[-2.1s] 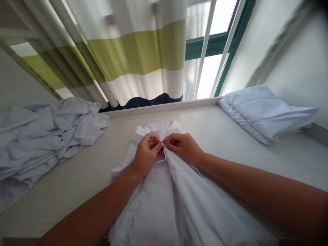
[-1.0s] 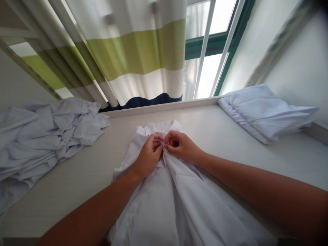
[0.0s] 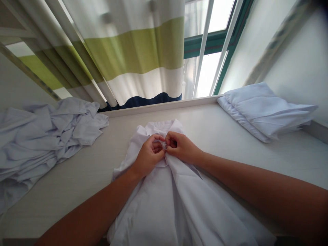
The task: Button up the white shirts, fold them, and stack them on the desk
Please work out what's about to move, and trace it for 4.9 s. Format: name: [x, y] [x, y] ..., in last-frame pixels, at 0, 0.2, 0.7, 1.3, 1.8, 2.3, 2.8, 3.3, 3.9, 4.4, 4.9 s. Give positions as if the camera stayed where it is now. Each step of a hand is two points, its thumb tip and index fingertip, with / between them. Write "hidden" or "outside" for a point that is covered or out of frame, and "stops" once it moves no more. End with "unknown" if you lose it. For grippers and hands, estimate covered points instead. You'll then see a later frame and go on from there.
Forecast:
white button-up shirt: [169, 187] [169, 187] [169, 188] [169, 188] [169, 188] [169, 188] [169, 188] [169, 188] [167, 188] [170, 194] [170, 198]
left hand: [170, 150]/[164, 141] [170, 149]/[165, 141] [170, 149]/[166, 142] [169, 150]/[165, 143] [168, 148]/[165, 143] [168, 150]/[165, 143] [170, 147]/[164, 143] [167, 146]/[162, 140] [165, 144]/[162, 139] [167, 148]/[163, 142] [168, 151]/[163, 143]

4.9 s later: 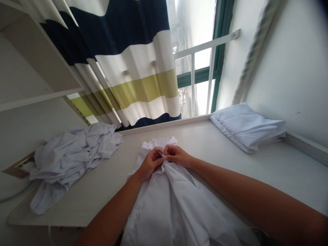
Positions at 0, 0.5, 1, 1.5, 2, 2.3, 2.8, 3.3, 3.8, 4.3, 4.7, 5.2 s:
white button-up shirt: [168, 196] [167, 191] [165, 175] [164, 176] [165, 180] [164, 181] [166, 175] [161, 181] [164, 171] [163, 174] [163, 179] [164, 177]
left hand: [166, 159]/[163, 154] [158, 169]/[155, 158] [161, 149]/[159, 140] [152, 155]/[150, 152] [144, 159]/[144, 156] [140, 158]/[134, 160] [150, 143]/[150, 146] [158, 151]/[158, 157] [161, 151]/[163, 152] [163, 152]/[163, 156] [163, 154]/[161, 159] [163, 153]/[159, 160]
right hand: [165, 158]/[168, 155] [163, 160]/[163, 154] [164, 146]/[163, 138] [173, 142]/[176, 141] [181, 149]/[181, 147] [184, 145]/[184, 150] [168, 144]/[167, 148] [163, 156]/[164, 157] [169, 149]/[171, 152] [165, 154]/[167, 154] [164, 155]/[167, 155] [167, 154]/[164, 154]

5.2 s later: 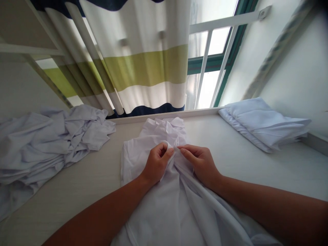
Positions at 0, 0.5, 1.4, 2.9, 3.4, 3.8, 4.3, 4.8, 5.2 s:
left hand: [174, 149]/[167, 157] [173, 148]/[166, 156] [177, 151]/[172, 158] [177, 151]/[172, 156] [177, 150]/[172, 155] [177, 149]/[174, 154] [177, 151]/[172, 155] [176, 150]/[174, 153] [175, 149]/[173, 153]
right hand: [180, 150]/[175, 149] [179, 150]/[173, 149] [175, 155]/[173, 153] [176, 153]/[177, 153] stops

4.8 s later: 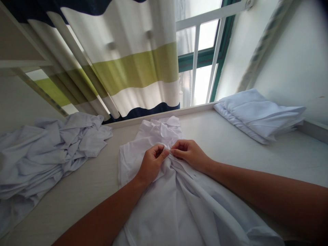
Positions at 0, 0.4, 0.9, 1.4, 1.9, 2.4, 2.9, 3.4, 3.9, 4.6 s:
left hand: [171, 150]/[169, 154] [170, 149]/[168, 153] [170, 151]/[166, 159] [170, 154]/[166, 163] [171, 160]/[169, 164] [172, 159]/[171, 165] [169, 159]/[169, 165] [169, 158]/[168, 166] [170, 159]/[167, 168] [168, 158]/[166, 168]
right hand: [172, 152]/[173, 154] [172, 153]/[171, 153] [172, 155]/[172, 155] [173, 156]/[175, 156] [173, 157]/[174, 154] [172, 157]/[172, 156] [171, 158]/[172, 156] [171, 154]/[169, 154] [173, 153]/[167, 155] [171, 155]/[165, 156]

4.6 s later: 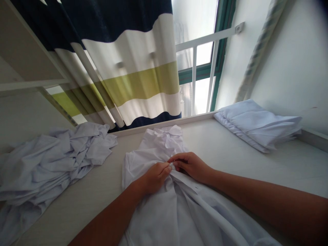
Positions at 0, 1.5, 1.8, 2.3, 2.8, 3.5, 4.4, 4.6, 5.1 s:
white button-up shirt: [173, 191] [174, 192] [174, 190] [175, 189] [175, 190] [175, 189] [176, 190] [175, 190] [173, 184]
left hand: [172, 166]/[170, 177] [172, 173]/[167, 179] [174, 164]/[174, 171] [174, 162]/[177, 165] [175, 160]/[176, 163] [172, 159]/[173, 164] [175, 167]/[171, 169] [175, 166]/[170, 169] [161, 151]/[158, 154]
right hand: [175, 164]/[169, 164] [175, 166]/[171, 167] [175, 159]/[173, 161] [176, 158]/[175, 162] [175, 159]/[175, 162] [174, 159]/[173, 161] [175, 164]/[176, 163] [175, 165]/[175, 164] [175, 158]/[181, 159]

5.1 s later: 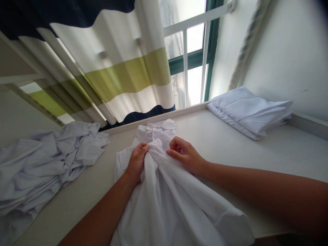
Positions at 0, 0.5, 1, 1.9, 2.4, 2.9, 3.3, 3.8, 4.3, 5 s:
left hand: [152, 146]/[150, 150] [157, 157]/[159, 141] [143, 184]/[145, 183] [137, 146]/[135, 151] [154, 151]/[145, 148] [165, 158]/[161, 159] [163, 157]/[157, 155] [162, 155]/[157, 154] [164, 156]/[156, 151] [166, 158]/[158, 154]
right hand: [166, 153]/[172, 153] [171, 156]/[171, 152] [170, 149]/[174, 143] [172, 162]/[173, 165] [170, 145]/[170, 149] [168, 151]/[166, 153] [166, 156]/[163, 152] [165, 155]/[164, 152] [166, 157]/[164, 157] [166, 159]/[164, 159]

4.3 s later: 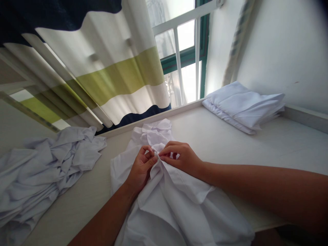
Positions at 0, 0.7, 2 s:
left hand: [159, 157]/[151, 153] [161, 159]/[153, 156] [162, 158]/[156, 158]

